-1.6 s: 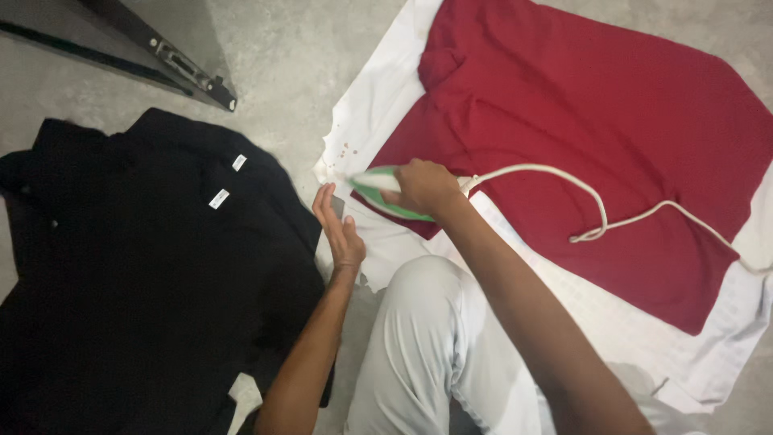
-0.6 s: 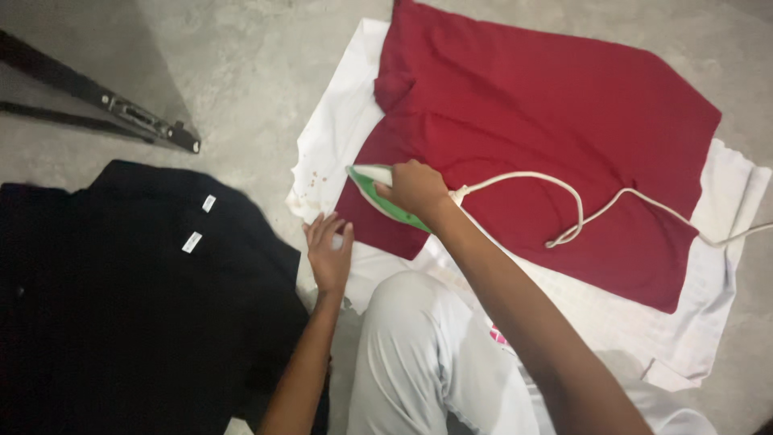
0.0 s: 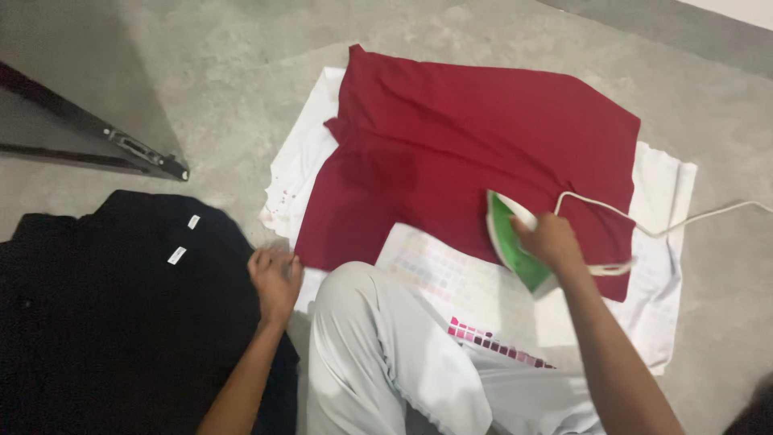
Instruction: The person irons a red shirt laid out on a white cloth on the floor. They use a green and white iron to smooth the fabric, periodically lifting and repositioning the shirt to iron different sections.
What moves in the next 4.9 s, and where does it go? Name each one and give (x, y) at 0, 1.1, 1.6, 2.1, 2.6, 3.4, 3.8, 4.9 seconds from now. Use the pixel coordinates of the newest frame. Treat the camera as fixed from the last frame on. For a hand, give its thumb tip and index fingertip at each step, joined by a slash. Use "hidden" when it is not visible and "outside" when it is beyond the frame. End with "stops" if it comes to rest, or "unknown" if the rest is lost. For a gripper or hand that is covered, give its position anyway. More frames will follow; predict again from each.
green and white iron: (522, 244) (365, 181) (359, 173) (552, 234) (542, 250) (608, 209) (564, 255) (646, 280)
left hand: (297, 257)/(294, 259) (331, 241)/(323, 222) (333, 244)/(325, 225) (333, 244)/(324, 223) (329, 241)/(322, 222) (329, 244)/(321, 224) (327, 242)/(320, 223) (303, 247)/(328, 239)
right hand: (513, 222)/(536, 234) (340, 172)/(368, 170) (340, 157)/(362, 158) (545, 227)/(568, 228) (528, 234)/(558, 260) (611, 178)/(624, 213) (552, 246)/(580, 262) (653, 253)/(671, 295)

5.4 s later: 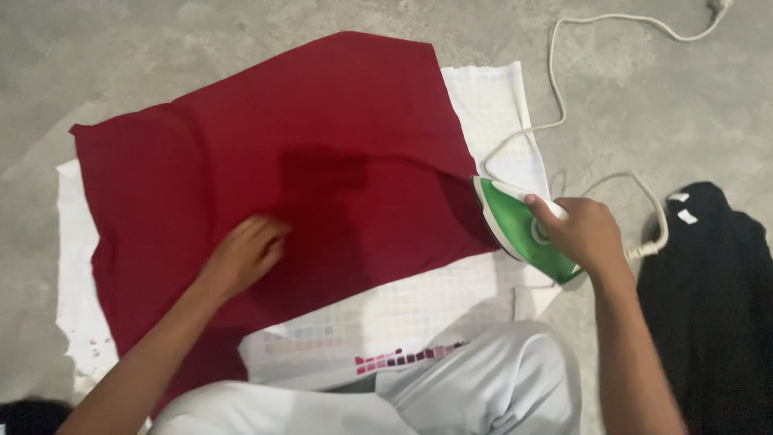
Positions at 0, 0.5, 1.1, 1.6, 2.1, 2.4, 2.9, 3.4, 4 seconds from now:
green and white iron: (531, 230) (541, 203) (355, 240) (379, 148) (408, 150) (428, 202) (331, 184) (312, 178) (389, 194)
left hand: (284, 243)/(285, 231) (447, 211)/(453, 126) (225, 307)/(200, 278) (228, 305)/(204, 275) (229, 308)/(206, 278) (229, 310)/(204, 277) stops
right hand: (526, 199)/(546, 228) (560, 185)/(558, 215) (335, 240)/(376, 235) (363, 120)/(405, 130) (395, 130)/(436, 135) (428, 210)/(447, 191) (324, 182)/(353, 169) (302, 177)/(334, 161) (380, 192)/(411, 182)

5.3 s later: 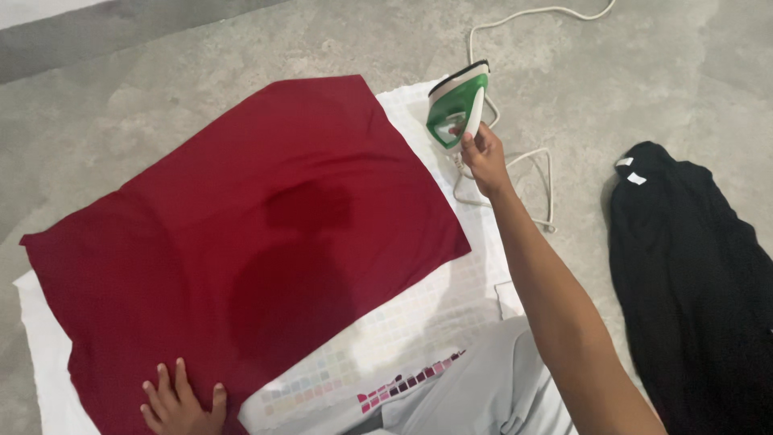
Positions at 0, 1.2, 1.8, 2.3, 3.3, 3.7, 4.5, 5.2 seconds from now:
red shirt: (248, 236) (248, 243) (268, 368) (309, 281) (328, 341) (322, 342) (328, 324) (310, 323)
left hand: (220, 384)/(177, 361) (198, 428)/(168, 391) outside (140, 333)/(99, 323) outside (151, 365)/(149, 359) (156, 292)/(138, 288) (152, 323)/(114, 303)
right hand: (466, 131)/(455, 127) (415, 275)/(402, 252) (448, 297)/(428, 300) (412, 210)/(424, 182) (456, 285)/(491, 281) (427, 242)/(436, 240) (433, 224)/(442, 230) (423, 239)/(434, 215)

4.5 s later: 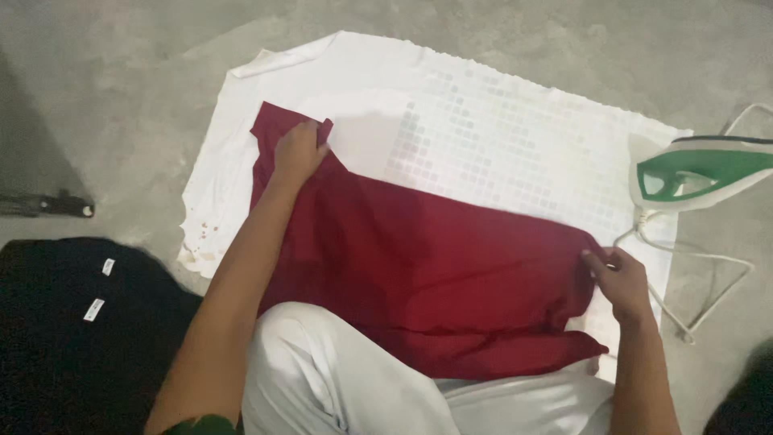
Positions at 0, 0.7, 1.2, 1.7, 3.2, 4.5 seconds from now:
green and white iron: (700, 174) (700, 174) (700, 174) (700, 174) (473, 265) (613, 252)
red shirt: (423, 266) (417, 254) (404, 256) (389, 256) stops
left hand: (326, 144)/(315, 132) (319, 167)/(306, 132) (277, 199)/(257, 167) (303, 223)/(294, 189) (295, 227)/(287, 192) (295, 229)/(285, 191)
right hand: (586, 252)/(590, 262) (572, 258)/(595, 246) (529, 297)/(583, 245) (672, 246)/(691, 236) (458, 280)/(482, 263) (599, 248)/(627, 251)

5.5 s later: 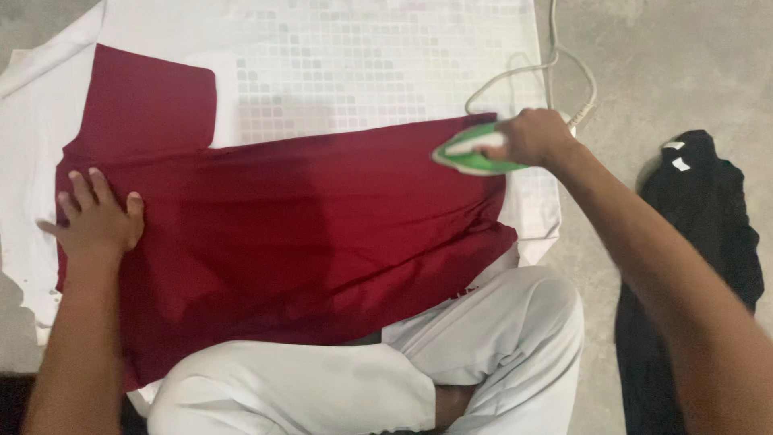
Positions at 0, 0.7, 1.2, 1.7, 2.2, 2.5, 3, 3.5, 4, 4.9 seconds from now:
green and white iron: (486, 150) (533, 140) (448, 165) (443, 185) (426, 148) (403, 155) (303, 203) (221, 222) (143, 246) (91, 247)
left hand: (134, 195)/(91, 172) (518, 258)/(520, 246) (315, 228)/(279, 161) (321, 238)/(280, 158) (197, 236)/(175, 205) (154, 272)/(125, 248) (153, 274)/(113, 250) (120, 296)/(73, 275) (118, 298)/(56, 282) (127, 300)/(47, 295)
right hand: (474, 150)/(510, 146) (527, 125)/(548, 130) (433, 165)/(458, 154) (432, 192)/(456, 177) (403, 143)/(434, 133) (380, 144)/(420, 137) (281, 198)/(326, 185) (190, 220)/(242, 196) (114, 248)/(166, 214) (84, 254)/(112, 226)

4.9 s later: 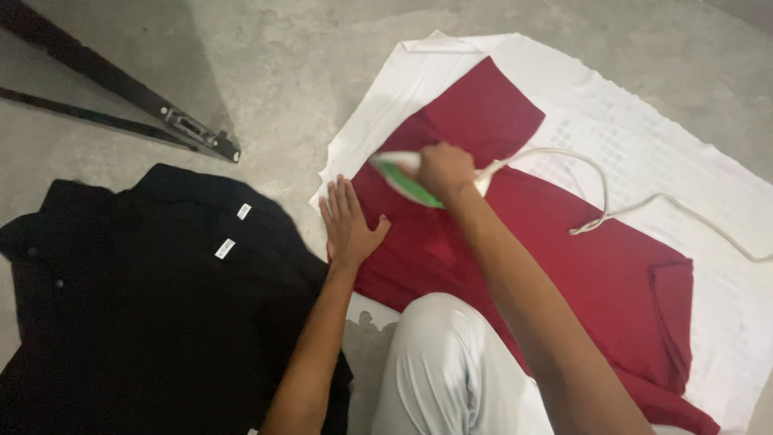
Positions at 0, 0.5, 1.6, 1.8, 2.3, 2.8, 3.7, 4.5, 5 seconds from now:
green and white iron: (417, 178) (598, 259) outside (672, 304) (639, 298) (679, 328) (478, 157) (470, 137) (495, 103)
left hand: (384, 220)/(348, 181) (386, 221)/(365, 175) (396, 221)/(385, 184) (400, 220)/(381, 183) (401, 221)/(383, 183) (399, 220)/(382, 182) (376, 213)/(367, 201) (374, 214)/(379, 190) (373, 216)/(379, 191)
right hand: (405, 177)/(424, 171) (587, 236)/(615, 252) outside (663, 294)/(692, 306) (632, 304)/(651, 293) (670, 318)/(692, 318) (462, 145)/(489, 143) (453, 126)/(476, 121) (483, 70)/(513, 85)

